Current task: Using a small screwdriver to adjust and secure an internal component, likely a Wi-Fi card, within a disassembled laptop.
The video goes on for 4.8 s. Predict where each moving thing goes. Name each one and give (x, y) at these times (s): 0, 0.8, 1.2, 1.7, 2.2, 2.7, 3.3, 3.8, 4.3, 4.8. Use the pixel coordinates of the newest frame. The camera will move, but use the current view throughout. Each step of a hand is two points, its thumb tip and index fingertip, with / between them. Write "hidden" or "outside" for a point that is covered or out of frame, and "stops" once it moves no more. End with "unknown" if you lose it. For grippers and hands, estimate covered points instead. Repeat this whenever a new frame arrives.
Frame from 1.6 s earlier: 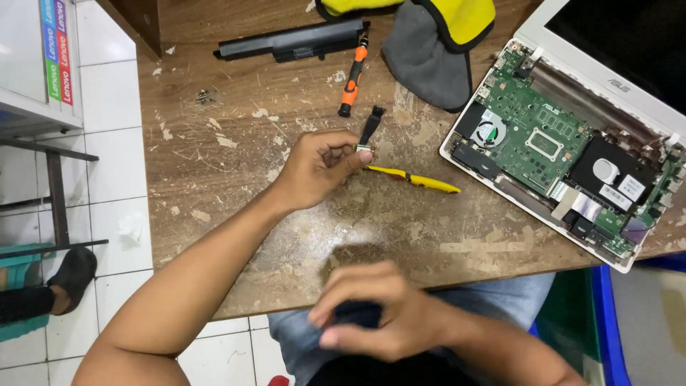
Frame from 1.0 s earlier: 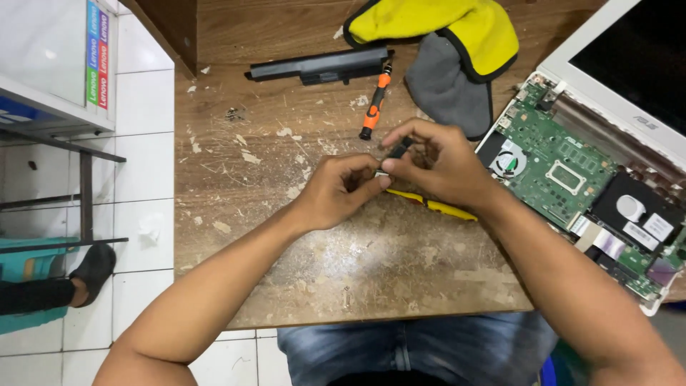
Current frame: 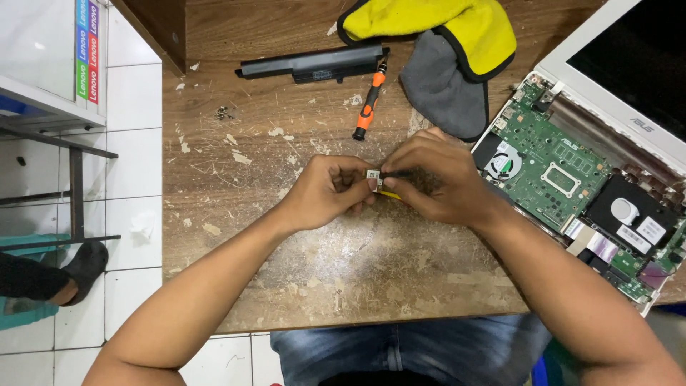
small Wi-Fi card with white label: (374, 178) (377, 183) (374, 181) (370, 182) (371, 186) (372, 188) stops
small black brush: (402, 174) (410, 152) (408, 151) (401, 168) (407, 171) (408, 166) (406, 178) (407, 176) (402, 174) (399, 175)
left hand: (375, 185)/(382, 184) (375, 191)/(378, 195) (375, 187)/(374, 192) (373, 187)/(373, 194) (375, 193)/(376, 197) (373, 198)/(375, 203) stops
right hand: (382, 179)/(386, 174) (393, 155)/(402, 155) (397, 158)/(397, 145) (387, 173)/(391, 162) (390, 179)/(394, 168) (393, 169)/(394, 159) (386, 184)/(390, 178) (385, 182)/(390, 175) (382, 177)/(385, 169) (380, 183)/(384, 170)

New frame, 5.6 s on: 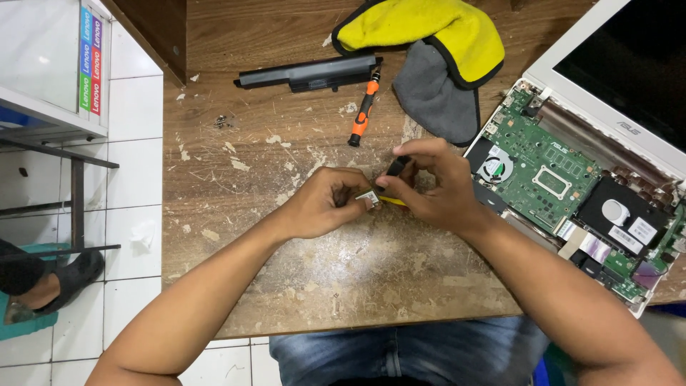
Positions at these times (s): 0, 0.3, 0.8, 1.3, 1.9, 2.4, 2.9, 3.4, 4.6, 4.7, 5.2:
small Wi-Fi card with white label: (369, 199) (367, 199) (368, 197) (368, 188) (374, 200) (372, 194) (370, 187) stops
small black brush: (393, 172) (388, 177) (394, 178) (396, 178) (399, 177) (404, 183) hidden hidden hidden (396, 169) (397, 168)
left hand: (368, 204)/(370, 208) (366, 206)/(368, 209) (368, 204)/(368, 207) (367, 192)/(372, 198) (376, 204)/(378, 210) (375, 202)/(377, 208) (375, 197)/(377, 201) (372, 198)/(370, 206) (372, 202)/(373, 204) (372, 202)/(376, 201) (373, 200)/(379, 190)
right hand: (383, 174)/(398, 148) (379, 188)/(391, 162) (379, 185)/(399, 164) (380, 182)/(379, 150) (384, 182)/(396, 167) (385, 189)/(397, 179) (379, 186)/(389, 188) (377, 195)/(383, 196) (378, 190)/(382, 181) (379, 173)/(381, 161) (384, 171)/(396, 168)

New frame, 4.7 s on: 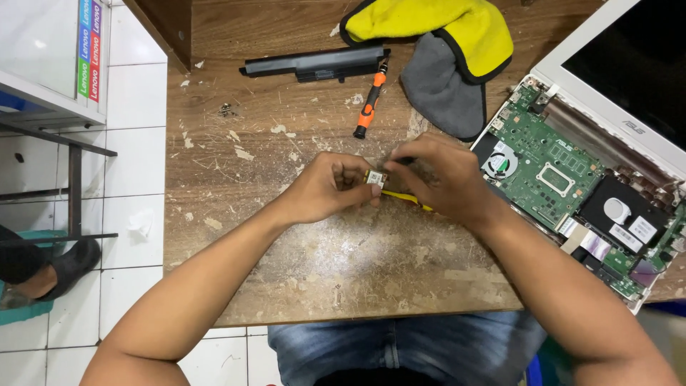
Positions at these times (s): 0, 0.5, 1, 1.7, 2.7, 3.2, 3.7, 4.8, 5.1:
small black brush: (403, 161) (404, 161) (399, 173) (405, 154) (399, 176) (401, 173) (404, 169) (400, 168) (402, 186)
left hand: (378, 194)/(382, 193) (378, 192)/(385, 182) (378, 186)/(385, 173) (374, 180)/(388, 164) (379, 186)/(389, 170) (380, 187)/(387, 171) (380, 189)/(387, 172) (378, 190)/(385, 170) (374, 183)/(382, 158)
right hand: (386, 165)/(389, 152) (391, 163)/(404, 160) (382, 180)/(399, 172) (392, 156)/(407, 154) (382, 180)/(389, 178) (384, 173)/(396, 173) (386, 173)/(398, 170) (383, 173)/(392, 168) (377, 191)/(384, 186)

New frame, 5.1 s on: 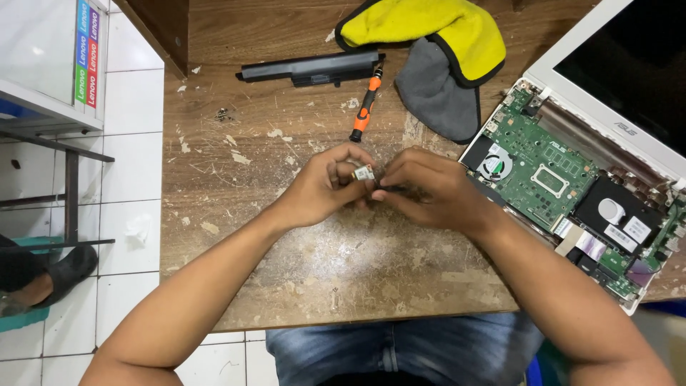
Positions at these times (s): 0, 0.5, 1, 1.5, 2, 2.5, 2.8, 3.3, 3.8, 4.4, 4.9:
small black brush: (398, 190) (405, 165) (396, 180) (393, 183) (395, 181) (396, 180) (396, 181) (399, 174) (398, 177) (401, 165) (404, 171)
left hand: (370, 187)/(378, 162) (373, 183)/(381, 167) (373, 187)/(383, 169) (376, 193)/(382, 169) (376, 191)/(380, 169) (378, 195)/(384, 176) (379, 195)/(383, 176) (375, 193)/(385, 168) (376, 191)/(382, 168) (378, 198)/(385, 176) (377, 197)/(384, 175)
right hand: (373, 195)/(380, 190) (386, 166)/(392, 168) (375, 181)/(380, 181) (374, 185)/(380, 183) (372, 184)/(381, 183) (374, 185)/(382, 180) (374, 183)/(378, 180) (377, 175)/(390, 174) (378, 179)/(388, 185) (384, 165)/(398, 172) (379, 173)/(392, 181)

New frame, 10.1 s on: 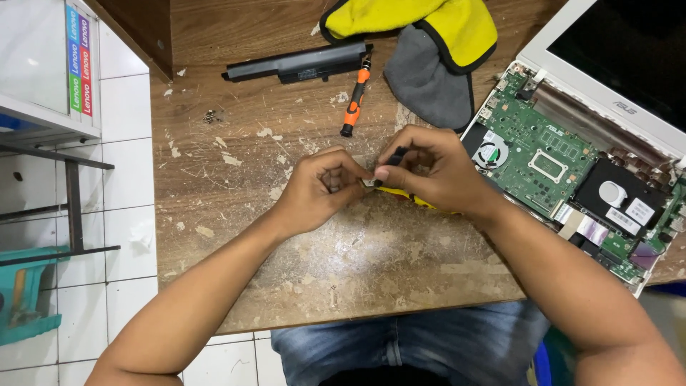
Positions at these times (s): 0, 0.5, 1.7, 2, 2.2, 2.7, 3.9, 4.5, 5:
small Wi-Fi card with white label: (369, 182) (363, 171) (352, 162) (355, 166) (355, 166) (349, 162) (358, 178) (362, 186) (363, 177)
small black brush: (392, 162) (394, 156) (397, 192) stops
yellow toothbrush: (413, 197) (413, 197) (405, 195) (386, 204) (374, 188) (376, 165) (397, 169) (398, 176) (396, 176)
left hand: (367, 188)/(369, 176) (369, 196)/(369, 157) (353, 168)/(364, 154) (357, 171)/(363, 155) (356, 169)/(363, 156) (351, 166)/(364, 164) (359, 184)/(361, 199) (363, 190)/(366, 202) (362, 188)/(368, 199)
right hand: (374, 170)/(380, 164) (372, 169)/(373, 158) (391, 200)/(394, 195) (384, 207)/(372, 209) (378, 189)/(369, 193) (384, 169)/(394, 176) (383, 162)/(410, 183) (372, 174)/(399, 187) (370, 177)/(394, 190)

